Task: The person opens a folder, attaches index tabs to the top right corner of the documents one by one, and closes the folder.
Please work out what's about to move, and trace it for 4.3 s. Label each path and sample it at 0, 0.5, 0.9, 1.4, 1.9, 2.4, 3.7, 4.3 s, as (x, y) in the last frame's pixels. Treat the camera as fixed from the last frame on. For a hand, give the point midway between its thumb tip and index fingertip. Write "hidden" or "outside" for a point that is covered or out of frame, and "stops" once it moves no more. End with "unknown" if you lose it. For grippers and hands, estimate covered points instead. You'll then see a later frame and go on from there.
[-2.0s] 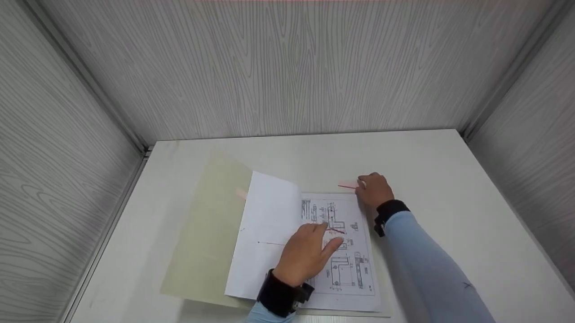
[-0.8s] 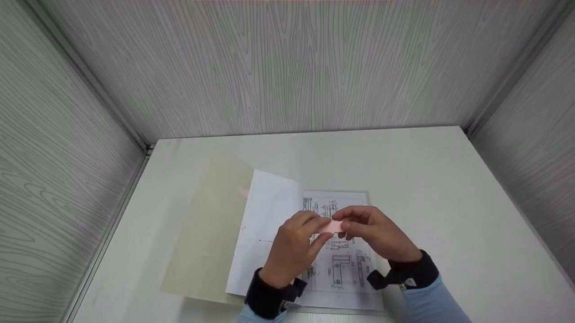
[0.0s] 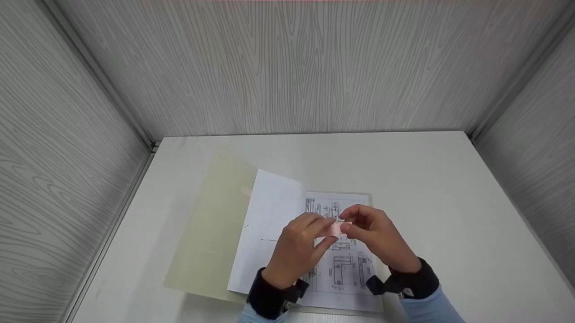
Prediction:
pink index tab pad: (338, 229) (341, 230) (352, 232) (353, 233) (354, 233) (355, 231) (354, 226) (365, 188)
right hand: (337, 219) (336, 218) (337, 226) (337, 226) (337, 227) (338, 226) (339, 219) (362, 180)

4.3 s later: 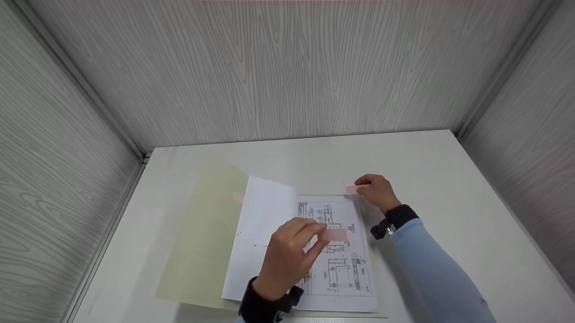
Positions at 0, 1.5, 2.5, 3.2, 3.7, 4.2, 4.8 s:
pink index tab pad: (357, 189) (342, 188) stops
pink index tab: (333, 235) (336, 236) (339, 232) (329, 234) (356, 214) (354, 217) (354, 218)
left hand: (325, 228) (326, 229) (323, 229) (324, 229) (345, 257) (348, 272) (347, 273)
right hand: (353, 182) (344, 184) (322, 226) (329, 225) (348, 206) (346, 210) (347, 214)

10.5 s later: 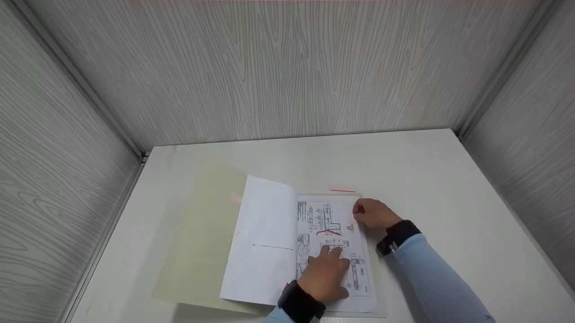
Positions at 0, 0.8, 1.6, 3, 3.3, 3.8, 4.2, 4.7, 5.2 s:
pink index tab: (352, 218) hidden (354, 217) (356, 218) (356, 218) (360, 211) (346, 201) (315, 189) (288, 192)
technical drawing sheet with red check mark: (333, 242) (333, 242) (333, 242) (333, 241) (332, 241) (331, 239) (327, 236) (312, 242) (269, 237)
left hand: (344, 275) (345, 274) (344, 275) (344, 270) (345, 270) (349, 263) (366, 265) (391, 296) (336, 249)
right hand: (351, 211) (348, 211) (351, 214) (344, 216) (348, 209) (357, 196) (344, 208) (315, 225) unknown

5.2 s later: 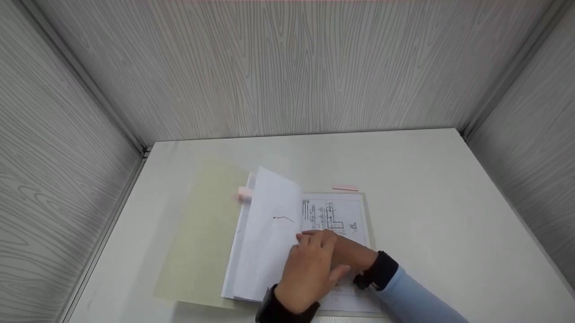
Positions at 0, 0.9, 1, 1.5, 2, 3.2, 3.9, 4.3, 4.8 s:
pink index tab pad: (346, 187) (346, 187) (346, 187) (346, 187) (346, 187) (340, 201) (328, 236) stops
pink index tab: (293, 190) (239, 195) stops
left hand: (339, 248) (319, 236) (320, 237) (322, 236) (341, 247) (326, 219) (318, 234) (317, 235) (323, 236)

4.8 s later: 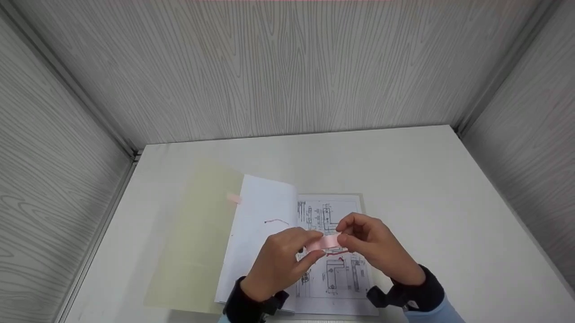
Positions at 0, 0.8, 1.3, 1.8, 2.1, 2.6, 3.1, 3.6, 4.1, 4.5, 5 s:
pink index tab pad: (326, 241) (330, 246) (332, 246) (332, 248) (335, 247) (341, 246) (351, 187) (344, 184) stops
right hand: (334, 231) (327, 238) (327, 241) (327, 241) (328, 238) (328, 236) (350, 181) (347, 175) (344, 174) (323, 205) (321, 237)

